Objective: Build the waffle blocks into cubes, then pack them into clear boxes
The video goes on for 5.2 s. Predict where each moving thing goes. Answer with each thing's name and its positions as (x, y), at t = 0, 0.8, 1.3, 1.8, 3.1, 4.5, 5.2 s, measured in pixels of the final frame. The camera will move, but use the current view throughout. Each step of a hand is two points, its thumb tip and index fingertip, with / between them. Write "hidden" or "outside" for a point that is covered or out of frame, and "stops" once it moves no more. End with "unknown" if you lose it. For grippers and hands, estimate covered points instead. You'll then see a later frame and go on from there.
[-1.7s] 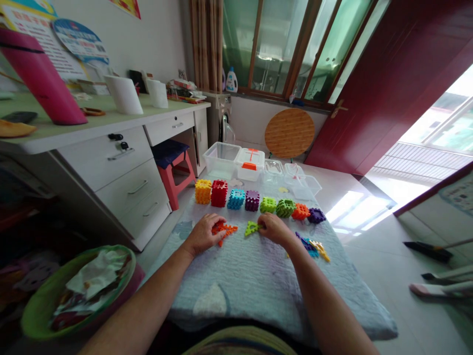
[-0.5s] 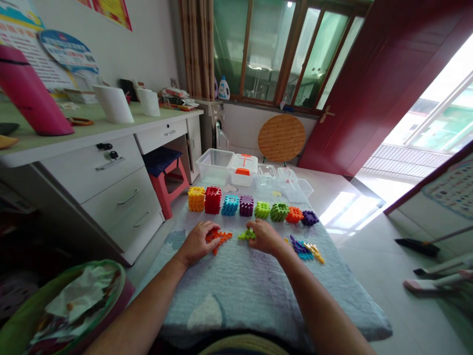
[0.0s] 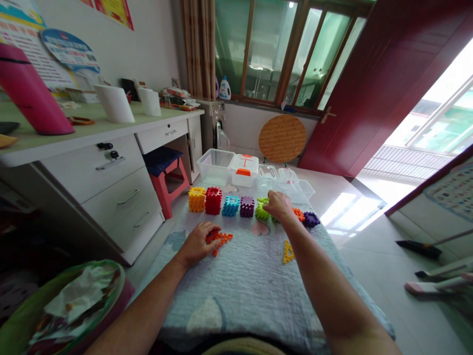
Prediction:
yellow triangular waffle piece: (288, 253) (288, 253) (283, 255) (273, 256) (272, 250) (260, 241) (198, 186)
yellow triangular waffle piece: (316, 254) (316, 254) (316, 254) (316, 254) (277, 250) (261, 239) (199, 184)
left hand: (220, 241)/(222, 232) (223, 253)/(224, 235) (223, 247)/(225, 234) (227, 244)/(229, 237) (226, 249)/(230, 241) (249, 243)/(248, 242) (190, 191)/(187, 193)
right hand: (268, 205)/(269, 200) (292, 217)/(291, 214) (288, 261)/(279, 251) (276, 248)/(271, 247) (273, 255)/(274, 249) (278, 257)/(277, 239) (276, 258)/(270, 250)

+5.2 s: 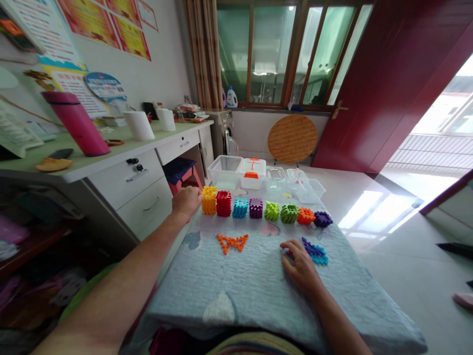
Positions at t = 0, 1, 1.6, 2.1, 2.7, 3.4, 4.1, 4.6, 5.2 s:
orange triangular waffle piece: (224, 243) (224, 243) (239, 241) (226, 242) (226, 243) (261, 242) (258, 242) (262, 242) (307, 208)
orange triangular waffle piece: (239, 243) (239, 243) (239, 243) (227, 244) (228, 245) (261, 245) (259, 245) (263, 245) (307, 210)
left hand: (202, 196)/(200, 197) (204, 194)/(199, 197) (238, 244)/(242, 242) (223, 231)/(228, 235) (220, 241)/(224, 240) (253, 247)/(252, 243) (251, 246)/(250, 246) (250, 247)/(252, 241) (248, 248)/(251, 241)
right hand: (286, 258)/(279, 249) (286, 258)/(279, 252) (286, 257)/(280, 253) (286, 258)/(280, 253) (286, 258)/(279, 253) (270, 248)/(268, 248) (267, 249)/(267, 250) (271, 250)/(271, 251) (313, 215)/(314, 217)

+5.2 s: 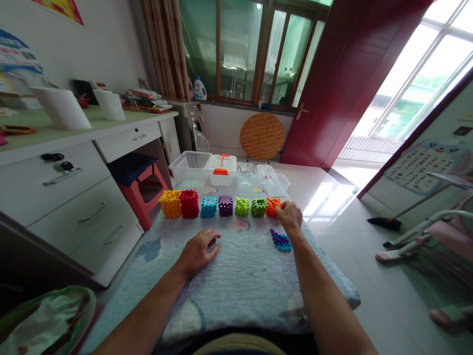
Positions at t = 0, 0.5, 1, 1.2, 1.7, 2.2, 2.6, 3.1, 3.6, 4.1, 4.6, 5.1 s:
dark purple triangular waffle piece: (278, 238) (278, 238) (279, 238) (279, 237) (289, 206) (287, 207) hidden hidden hidden hidden hidden hidden
light blue square waffle piece: (283, 244) (283, 244) (283, 244) (283, 244) (283, 244) (283, 244) (281, 240) (261, 243) (251, 240) (209, 198) stops
left hand: (217, 248)/(221, 240) (217, 248)/(221, 241) (217, 247)/(220, 241) (217, 248)/(220, 241) (217, 247)/(221, 242) (217, 248)/(221, 242) (217, 248)/(220, 243) (217, 249)/(221, 242) (215, 245)/(218, 239) (207, 237)/(210, 233) stops
right hand: (280, 208)/(280, 210) (276, 209)/(279, 213) (285, 241)/(282, 237) (285, 243)/(282, 240) (296, 215)/(296, 213) (294, 217)/(295, 216) (277, 244)/(283, 235) (257, 251)/(260, 233) (255, 248)/(250, 234) (216, 207)/(209, 194) (213, 207)/(205, 193) (268, 191)/(264, 188)

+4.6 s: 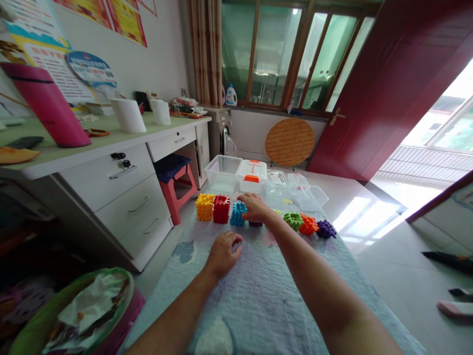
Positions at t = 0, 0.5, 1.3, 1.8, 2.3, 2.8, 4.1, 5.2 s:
dark purple waffle block stack: (326, 230) (326, 230) (326, 230) (326, 230) (326, 230) (324, 228) (328, 227) (284, 258)
small clear square box: (314, 199) (314, 199) (315, 200) (324, 213) (289, 255) (286, 254) (288, 259) (284, 261)
left hand: (238, 247)/(242, 244) (239, 246)/(243, 242) (241, 246)/(243, 244) (254, 255)/(251, 245) (265, 283)/(261, 239) (274, 286)/(267, 234) (280, 289)/(275, 237) (284, 291)/(276, 236)
right hand: (245, 215)/(238, 200) (305, 206)/(299, 200) (316, 203)/(314, 200) (331, 224)/(326, 220) (295, 266)/(290, 255) (327, 241)/(319, 214) (329, 238)/(321, 225) (289, 270)/(276, 252)

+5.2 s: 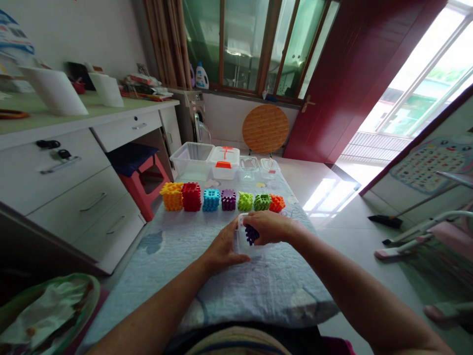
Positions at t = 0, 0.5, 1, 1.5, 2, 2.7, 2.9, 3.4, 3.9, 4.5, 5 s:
dark purple waffle block stack: (252, 234) (249, 235) (251, 237) (252, 236) (256, 235) (301, 189) (292, 188) (285, 189) stops
small clear square box: (251, 236) (251, 234) (252, 234) (254, 234) (258, 234) (304, 186) (295, 184) (286, 185) stops
clear rectangular box: (268, 168) (268, 168) (268, 168) (268, 168) (268, 168) (268, 168) (268, 168) (268, 168) (268, 168) (268, 166) (277, 151)
clear box lid with handle: (268, 163) (268, 163) (268, 163) (268, 163) (268, 163) (268, 163) (268, 163) (268, 163) (268, 163) (268, 162) (278, 146)
left hand: (251, 261)/(245, 215) (250, 261)/(245, 216) (250, 261)/(245, 216) (250, 261)/(242, 215) (249, 261)/(242, 215) (226, 227)/(228, 220) stops
right hand: (255, 243)/(244, 229) (251, 242)/(241, 229) (260, 231)/(245, 229) (274, 233)/(267, 227) (277, 244)/(274, 249) (316, 195)/(312, 197) (305, 191)/(302, 192) (299, 192)/(293, 191) (289, 172)/(283, 170) (268, 166)/(267, 168) (281, 157)/(279, 151)

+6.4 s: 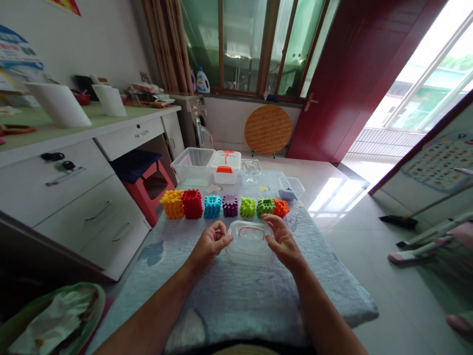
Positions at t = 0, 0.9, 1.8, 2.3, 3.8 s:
clear rectangular box: (248, 244) (249, 245) (249, 245) (247, 244) (253, 252)
clear box lid with handle: (249, 238) (249, 240) (249, 240) (248, 236) (308, 250)
left hand: (233, 234)/(222, 234) (230, 233)/(231, 228) (226, 234)/(233, 231) (228, 231)/(231, 229) (237, 225)/(238, 225)
right hand: (269, 238)/(266, 221) (269, 233)/(266, 231) (274, 232)/(268, 234) (259, 232)/(257, 235) (303, 235)/(307, 234)

